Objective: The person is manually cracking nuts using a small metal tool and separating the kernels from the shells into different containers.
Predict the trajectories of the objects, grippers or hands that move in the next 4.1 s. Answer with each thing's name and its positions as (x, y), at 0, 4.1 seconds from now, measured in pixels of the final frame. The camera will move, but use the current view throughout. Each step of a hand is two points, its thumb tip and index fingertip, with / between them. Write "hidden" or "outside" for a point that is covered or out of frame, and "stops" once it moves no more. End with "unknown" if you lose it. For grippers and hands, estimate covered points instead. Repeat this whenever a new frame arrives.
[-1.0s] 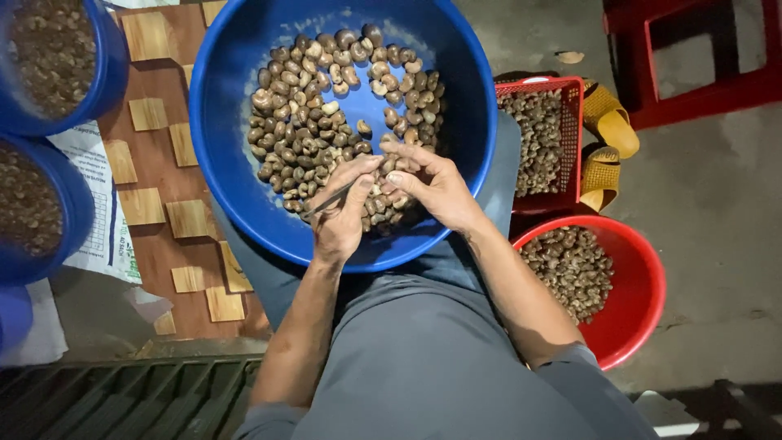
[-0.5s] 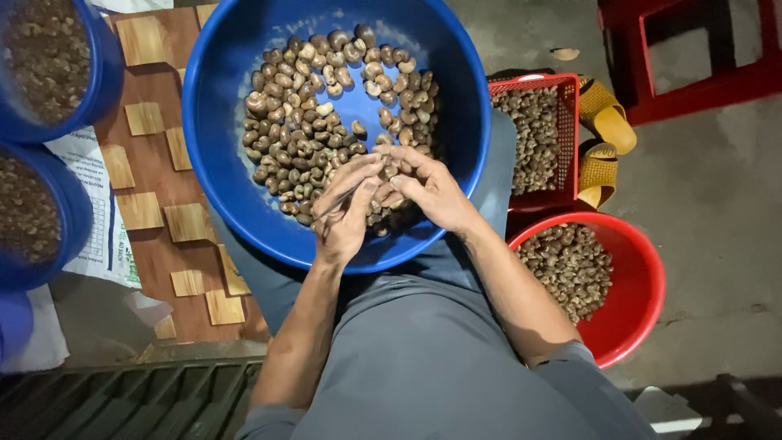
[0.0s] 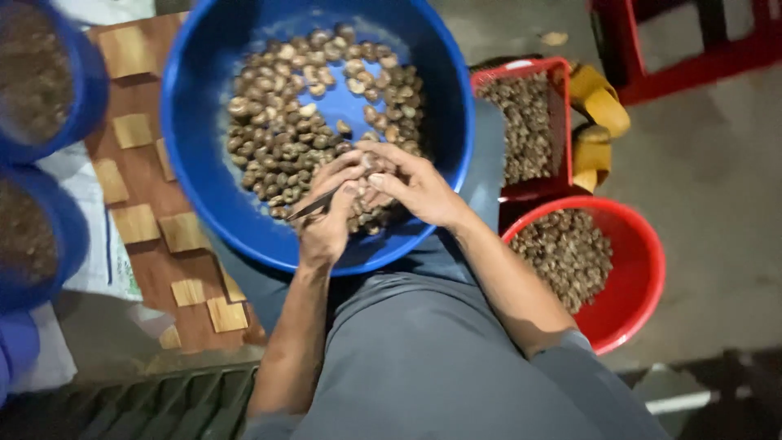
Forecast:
right hand: (375, 178)/(360, 145) (372, 156)/(364, 127)

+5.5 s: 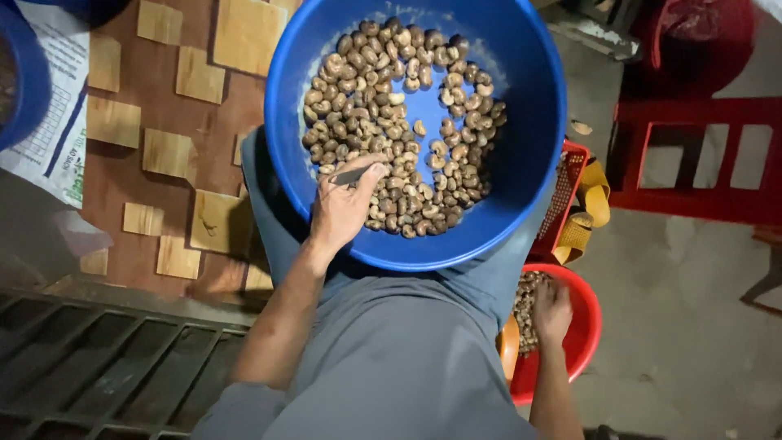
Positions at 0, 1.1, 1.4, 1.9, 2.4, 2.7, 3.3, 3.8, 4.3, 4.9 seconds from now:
small metal knife: (352, 176) (369, 182) (366, 184) (371, 182) (370, 190) (370, 193) (377, 195) (371, 192) (372, 194) (343, 181)
few brown cashew nuts: hidden (424, 174) (429, 179) (427, 183) (440, 182) (438, 182) (433, 182) (437, 186) (434, 188) hidden
left hand: (381, 167)/(387, 159) (406, 176)/(418, 165) (407, 180)/(419, 171) (412, 185)/(421, 175) (413, 191)/(425, 181) (411, 191)/(423, 180) (411, 189)/(420, 175) (411, 187)/(422, 175) (407, 183)/(415, 170) (375, 172)/(385, 165)
right hand: (541, 287)/(551, 288) (423, 177)/(424, 154) (420, 188)/(428, 161) (410, 195)/(429, 167) (424, 191)/(441, 166) (428, 190)/(446, 166) (414, 188)/(435, 164) (426, 192)/(434, 166) (454, 189)/(446, 172) (544, 281)/(556, 284)

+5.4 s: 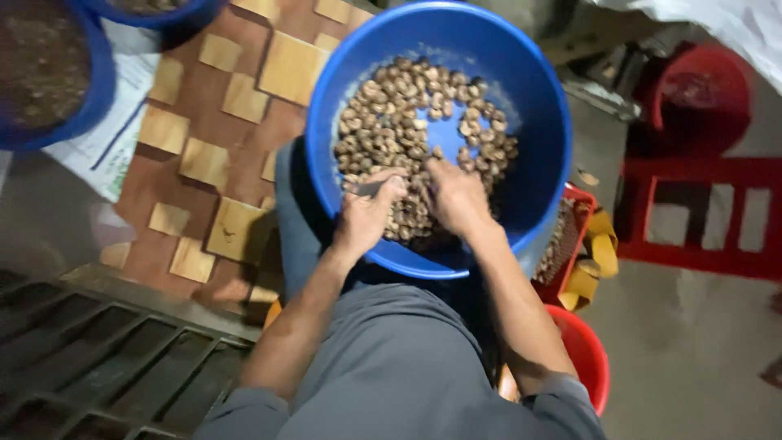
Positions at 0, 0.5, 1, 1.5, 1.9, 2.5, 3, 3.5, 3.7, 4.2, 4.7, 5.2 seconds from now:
small metal knife: (369, 188) (365, 186) (368, 197) (381, 207) (380, 208) (386, 208) (387, 211) (390, 214) (391, 216) (366, 189) (362, 189) (360, 186)
few brown cashew nuts: hidden hidden (420, 193) (430, 205) (430, 205) (429, 208) (430, 211) (434, 214) (437, 216) hidden hidden hidden
left hand: (401, 184)/(408, 181) (393, 177)/(399, 170) (403, 188)/(411, 181) (418, 207)/(426, 200) (415, 206)/(423, 200) (419, 202)/(427, 197) (422, 208)/(427, 200) (425, 213)/(432, 202) (426, 213)/(433, 202) (393, 185)/(401, 178) (392, 181)/(400, 176) (389, 179)/(399, 174)
right hand: (430, 186)/(430, 173) (411, 223)/(405, 193) (423, 198)/(422, 173) (422, 216)/(425, 184) (422, 219)/(423, 188) (415, 218)/(425, 190) (424, 217)/(425, 192) (435, 214)/(424, 193) (446, 216)/(437, 200) (532, 288)/(534, 293) (572, 254)/(577, 248) (500, 188)/(528, 169)

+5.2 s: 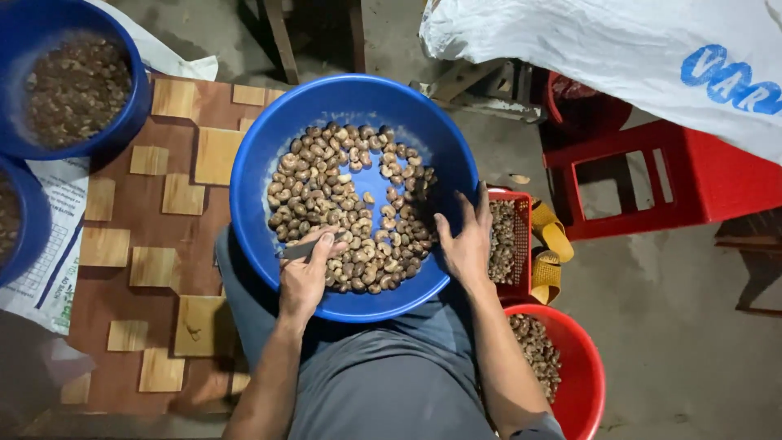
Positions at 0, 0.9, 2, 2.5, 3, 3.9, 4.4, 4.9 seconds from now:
small metal knife: (304, 249) (307, 248) (301, 246) (320, 257) (333, 263) (333, 259) (314, 252) (309, 251)
few brown cashew nuts: hidden hidden hidden (374, 227) (380, 241) (392, 249) hidden hidden
left hand: (329, 237)/(339, 228) (330, 237)/(339, 230) (324, 235)/(333, 225) (351, 245)/(360, 234) (363, 250)/(373, 241) (360, 250)/(368, 242) (336, 241)/(346, 236) (334, 239)/(344, 232)
right hand: (437, 215)/(457, 192) (437, 215)/(453, 195) (368, 205)/(367, 191) (379, 235)/(376, 217) (383, 250)/(378, 227) (385, 257)/(400, 241) (508, 304)/(522, 301) (481, 224)/(484, 212)

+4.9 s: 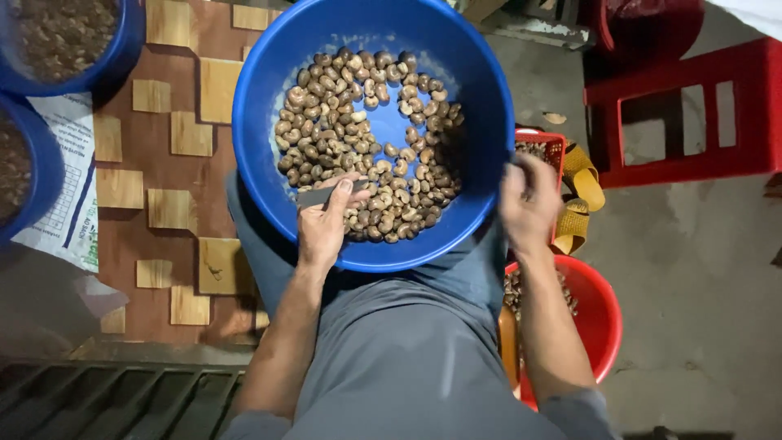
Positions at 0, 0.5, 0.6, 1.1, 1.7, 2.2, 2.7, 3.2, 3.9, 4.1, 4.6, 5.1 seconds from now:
small metal knife: (321, 196) (326, 191) (323, 193) (338, 206) (346, 208) (347, 209) (344, 209) (351, 207) (348, 209) (347, 206) (343, 204) (337, 202)
few brown cashew nuts: hidden hidden hidden (394, 184) (398, 193) (402, 188) (398, 193) (404, 197) hidden hidden hidden hidden
left hand: (348, 183)/(358, 175) (349, 180)/(360, 172) (345, 179)/(356, 169) (372, 195)/(381, 186) (377, 197)/(385, 190) (380, 197)/(390, 189) (377, 199)/(386, 189) (385, 197)/(391, 188) (382, 199)/(392, 193) (376, 197)/(386, 190) (370, 194)/(378, 186) (361, 193)/(368, 186)
right hand: (510, 169)/(514, 156) (395, 160)/(393, 147) (389, 165)/(393, 149) (389, 197)/(389, 169) (384, 209)/(395, 182) (393, 203)/(411, 183) (388, 206)/(407, 191) (398, 204)/(403, 184) (520, 223)/(527, 217) (538, 256)/(541, 260) (490, 175)/(491, 163) (409, 138)/(409, 134)

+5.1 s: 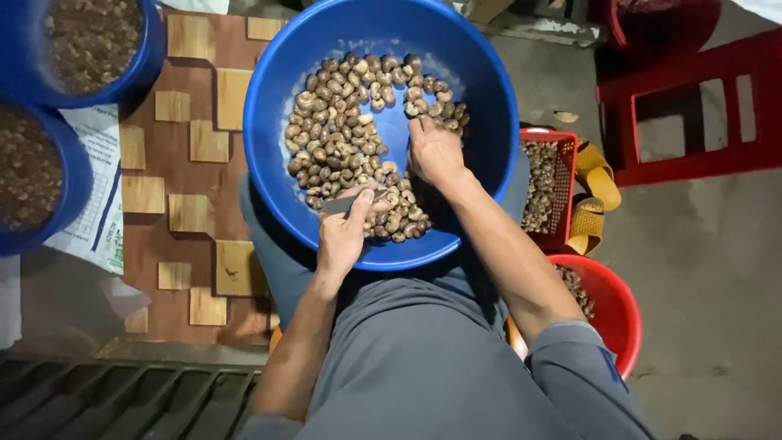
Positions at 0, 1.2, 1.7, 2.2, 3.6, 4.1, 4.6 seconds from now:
small metal knife: (346, 203) (338, 204) (357, 215) (358, 217) (360, 219) (365, 224) (351, 210)
few brown cashew nuts: hidden (391, 185) (405, 202) (408, 200) (413, 198) (416, 209) hidden
left hand: (369, 193)/(376, 186) (359, 191)/(369, 179) (393, 208)/(401, 199) (392, 209)/(397, 200) (396, 207)/(403, 197) (401, 209)/(405, 196) (381, 200)/(389, 192)
right hand: (418, 136)/(417, 132) (393, 186)/(385, 167) (400, 215)/(395, 186) (394, 219)/(399, 192) (408, 213)/(407, 187) (423, 209)/(408, 189) (549, 256)/(546, 263)

